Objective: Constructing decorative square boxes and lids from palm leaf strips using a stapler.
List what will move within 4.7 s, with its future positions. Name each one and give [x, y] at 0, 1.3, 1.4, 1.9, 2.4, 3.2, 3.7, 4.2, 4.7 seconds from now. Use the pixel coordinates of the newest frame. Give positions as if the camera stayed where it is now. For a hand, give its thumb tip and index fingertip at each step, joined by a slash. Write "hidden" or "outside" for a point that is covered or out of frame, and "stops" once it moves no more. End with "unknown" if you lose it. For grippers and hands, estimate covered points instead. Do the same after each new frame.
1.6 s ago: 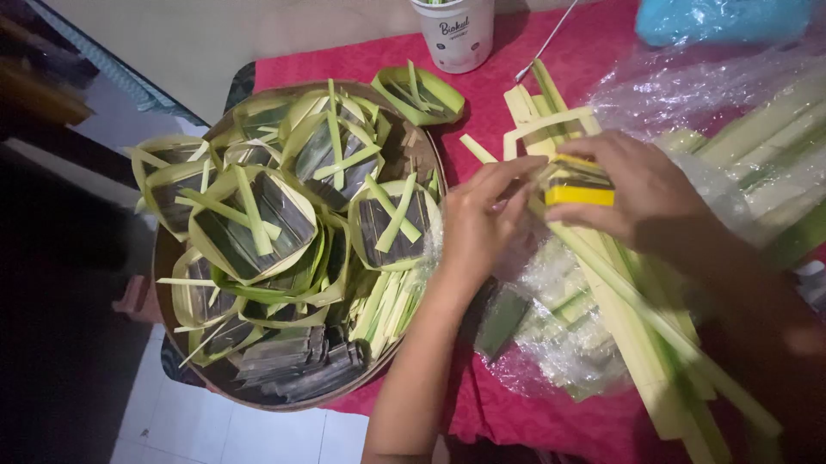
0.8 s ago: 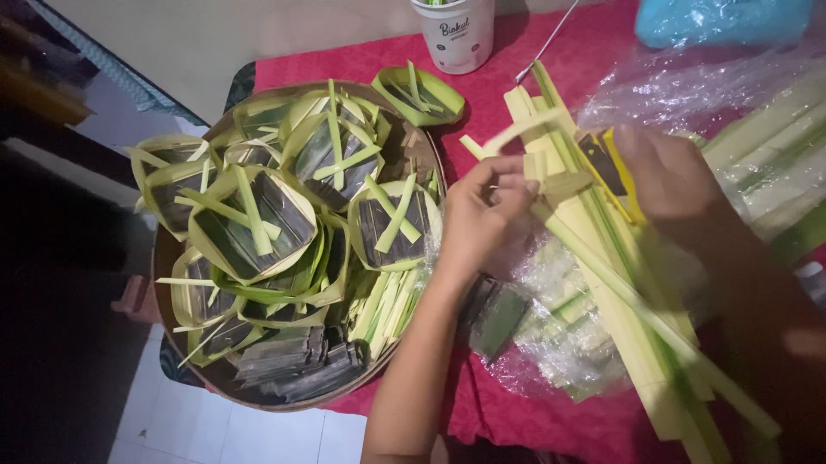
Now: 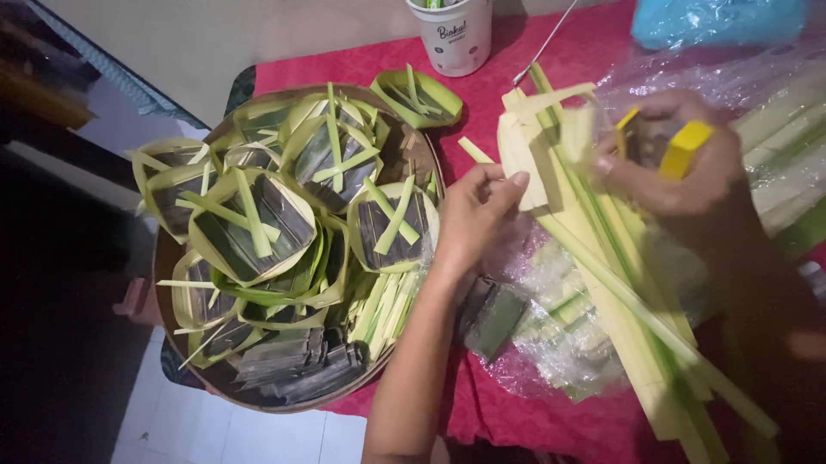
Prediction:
yellow stapler: [663, 144] [592, 200] [595, 198] [586, 197] [653, 230] [581, 234] [618, 227] stops
pale square palm leaf frame: [547, 144] [579, 140] [581, 137] [581, 144] [523, 227] [511, 199] stops
dark square leaf panel: [494, 322] [494, 322] [494, 322] [494, 322] [494, 322] [482, 291] [478, 289] [460, 274] [468, 277]
stack of dark leaf pieces: hidden hidden hidden hidden hidden [463, 285] [461, 287] [450, 274] [458, 277]
left hand: [522, 178]/[519, 182] [543, 199]/[542, 182] [542, 202]/[537, 181] [543, 201]/[541, 181] [502, 257]/[505, 230] [449, 278]/[436, 266] [448, 269]/[440, 264] [485, 283]/[416, 227] [482, 284]/[430, 232]
right hand: [594, 176]/[615, 140] [566, 228]/[559, 185] [570, 224]/[563, 192] [563, 220]/[561, 211] [648, 278]/[610, 234] [567, 267]/[552, 201] [521, 302]/[506, 283] [508, 351]/[477, 257] [509, 311]/[474, 241]

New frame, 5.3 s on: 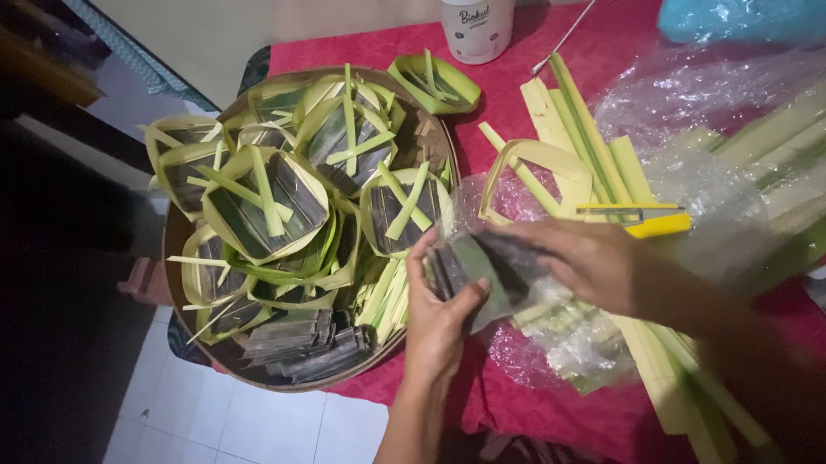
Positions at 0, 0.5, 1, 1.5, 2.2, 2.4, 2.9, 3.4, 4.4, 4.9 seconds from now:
dark square leaf panel: [470, 278] [481, 274] [484, 275] [452, 286] [460, 305] [489, 271] [453, 284] [452, 313] [381, 309] [356, 330]
stack of dark leaf pieces: [511, 259] [515, 260] [507, 239] [488, 251] stops
square leaf box with crossed strips: [407, 211] [407, 211] [407, 211] [407, 211] [407, 211] [407, 211] [407, 211] [407, 211] [397, 208] [323, 159]
left hand: [485, 286]/[439, 230] [494, 286]/[431, 223] [502, 295]/[439, 222] [467, 297]/[408, 241] [425, 295]/[408, 248] [403, 296]/[435, 277] [425, 305]/[410, 299] [424, 320]/[405, 312] [352, 322]/[352, 297] [334, 337]/[333, 312]
right hand: [540, 267]/[503, 234] [536, 279]/[509, 258] [526, 293]/[521, 272] [478, 220]/[477, 215] [485, 304]/[463, 296] [477, 297]/[467, 278] [452, 289]/[440, 265] [449, 308]/[454, 300] [399, 282]/[401, 265] [360, 149]/[341, 149]

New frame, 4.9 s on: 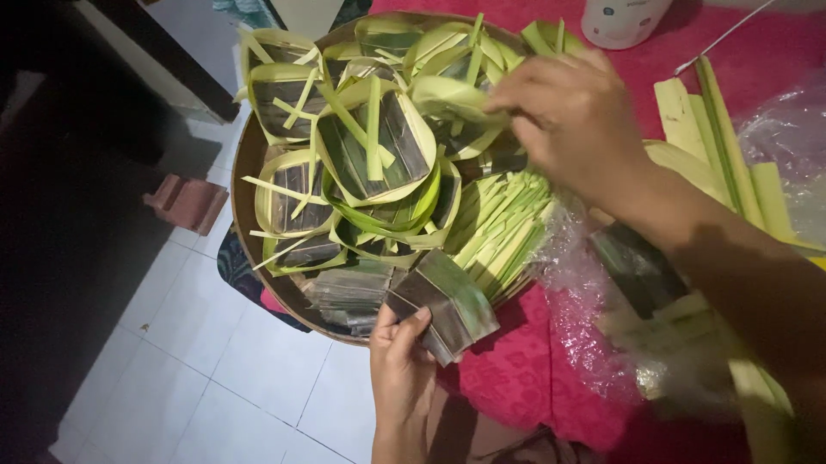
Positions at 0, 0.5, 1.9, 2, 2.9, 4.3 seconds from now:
yellow stapler: [808, 253] [808, 253] [808, 253] [808, 253] [808, 253] [725, 288]
dark square leaf panel: [441, 307] [410, 303] [606, 314] [603, 317] [622, 336] [665, 345]
square leaf box with crossed strips: [458, 113] [482, 148] stops
short palm leaf strip: hidden hidden [643, 316] [636, 306] [592, 284] [631, 303]
short palm leaf strip: hidden hidden [645, 306] [635, 296] [610, 319] [694, 285]
left hand: [421, 310]/[419, 282] [391, 312]/[392, 280] [635, 342]/[610, 311] [624, 324]/[611, 310] [604, 303]/[606, 302] [644, 316]/[641, 308]
right hand: [513, 110]/[495, 105] [483, 259]/[481, 253] [688, 318]/[660, 290] [641, 302]/[669, 298] [652, 319]/[662, 312] [664, 324]/[704, 253]

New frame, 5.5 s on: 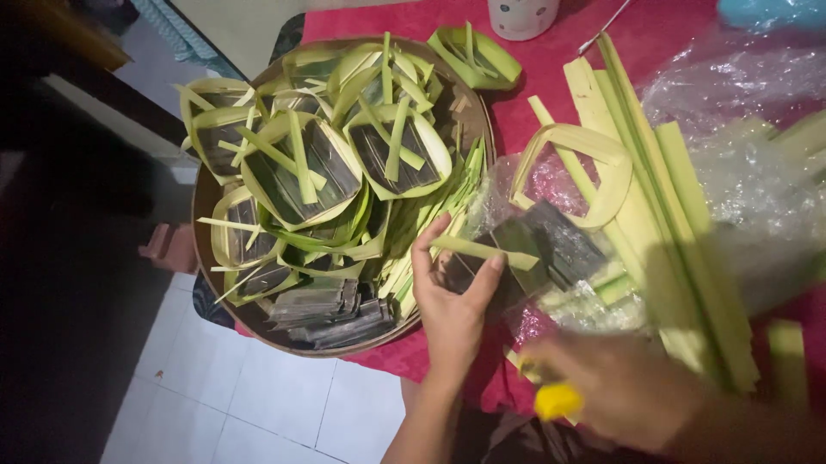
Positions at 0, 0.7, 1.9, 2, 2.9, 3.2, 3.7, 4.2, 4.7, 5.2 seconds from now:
yellow stapler: [552, 391] [619, 284] [595, 299] [592, 298] [719, 245] [757, 242] [768, 238] outside outside outside
pale square palm leaf frame: [570, 175] [570, 175] [570, 175] [570, 175] [570, 175] [570, 175] [570, 175] [570, 175] [583, 175] [587, 122]
dark square leaf panel: [497, 267] [500, 274] [558, 290] [558, 290] [600, 263] [622, 262] [635, 240] [739, 172] [737, 168] [755, 155]
short palm leaf strip: [484, 253] [486, 263] [532, 280] [532, 279] [575, 239] [607, 237] [618, 217] [730, 134] [725, 129] [750, 112]
short palm leaf strip: [519, 362] [560, 301] [585, 264] [583, 263] [614, 237] [648, 237] [655, 215] [783, 143] [775, 138] [806, 123]
left hand: [500, 258]/[451, 218] [494, 268]/[488, 254] [551, 295]/[556, 274] [550, 296]/[552, 265] [563, 268]/[558, 245] [579, 271]/[572, 253] [587, 238]/[585, 214] [517, 195]/[520, 187] [543, 177]/[540, 156] [554, 118]/[540, 113]
right hand: [565, 392]/[534, 351] [573, 322]/[577, 269] [568, 328]/[567, 293] [568, 323]/[572, 296] [651, 254]/[691, 216] [674, 254]/[719, 216] [684, 243]/[738, 205] [803, 185]/outside [802, 183]/[815, 159] [822, 174]/[825, 176]

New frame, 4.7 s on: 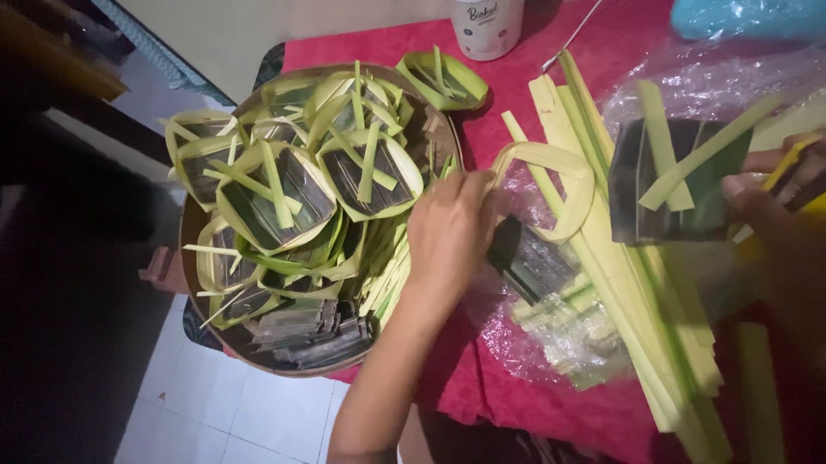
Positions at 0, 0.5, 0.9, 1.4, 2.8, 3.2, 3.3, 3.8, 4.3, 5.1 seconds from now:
yellow stapler: [781, 187] [809, 174] [724, 159] [730, 155] [643, 175] [644, 171] [669, 172] [646, 192] [657, 176] [648, 173]
pale square palm leaf frame: [542, 191] [544, 140] [604, 159] [596, 165] [596, 182] [599, 182] [588, 181] [590, 211] [581, 209] [576, 197]
dark square leaf panel: [679, 180] [698, 167] [625, 156] [611, 158] [602, 171] [606, 169] [595, 168] [594, 212] [584, 209] [573, 199]
short palm leaf strip: [665, 144] [686, 128] [597, 117] [580, 139] [578, 158] [581, 159] [575, 158] [576, 183] [578, 211] [580, 214]
short palm leaf strip: [710, 152] [738, 136] [648, 128] [628, 127] [624, 153] [626, 155] [612, 155] [600, 175] [586, 198] [597, 201]
left hand: [492, 196]/[488, 177] [501, 141]/[488, 136] [547, 171]/[538, 147] [548, 176]/[542, 164] [558, 200]/[546, 168] [557, 201]/[548, 170] [547, 200]/[541, 176] [530, 236]/[561, 184] [530, 190]/[522, 175] [531, 193]/[516, 164]
right hand: [736, 194]/[749, 171] [753, 185]/[760, 186] [666, 161]/[720, 128] [651, 163]/[719, 125] [641, 189]/[627, 180] [635, 182]/[631, 172] [644, 192]/[647, 160] [618, 221]/[630, 169] [621, 214]/[646, 128] [611, 194]/[618, 171]

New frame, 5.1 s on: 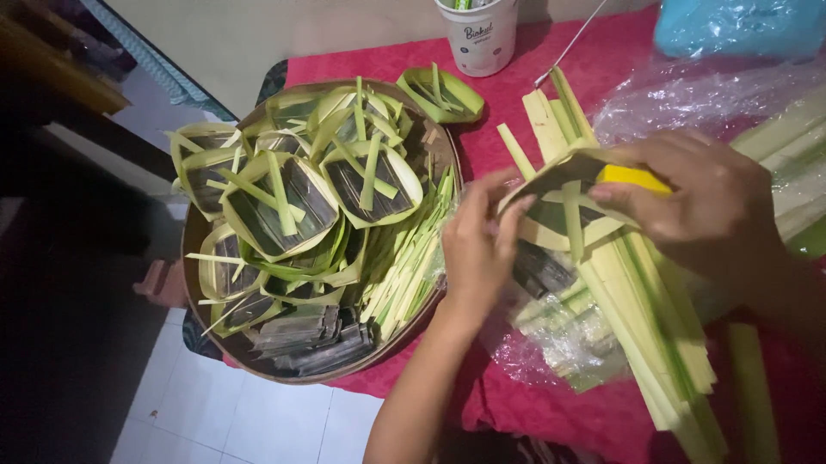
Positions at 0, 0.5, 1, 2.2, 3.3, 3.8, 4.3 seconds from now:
yellow stapler: [634, 179] [657, 178] [660, 224] [644, 229] [669, 268] [694, 219] [753, 154]
pale square palm leaf frame: [568, 201] [510, 182] [396, 165] stops
dark square leaf panel: [565, 200] [508, 184] [400, 164] stops
short palm leaf strip: [572, 219] [499, 205] hidden [397, 150] stops
short palm leaf strip: [587, 204] [519, 195] [404, 166] stops
long pale palm leaf: [614, 268] [614, 268] [614, 268] [623, 254] [621, 217] [625, 223] [596, 230]
left hand: [525, 199]/[510, 172] [450, 163]/[447, 147] [406, 181]/[387, 157] [548, 249]/[549, 240] [608, 240]/[602, 210] [598, 242]/[601, 222] [508, 290]/[525, 267]
right hand: [600, 199]/[606, 178] [611, 221]/[633, 156] [653, 249]/[659, 218] [617, 244]/[636, 217] [616, 276]/[657, 234] [638, 231]/[672, 191] [712, 138]/[700, 127]

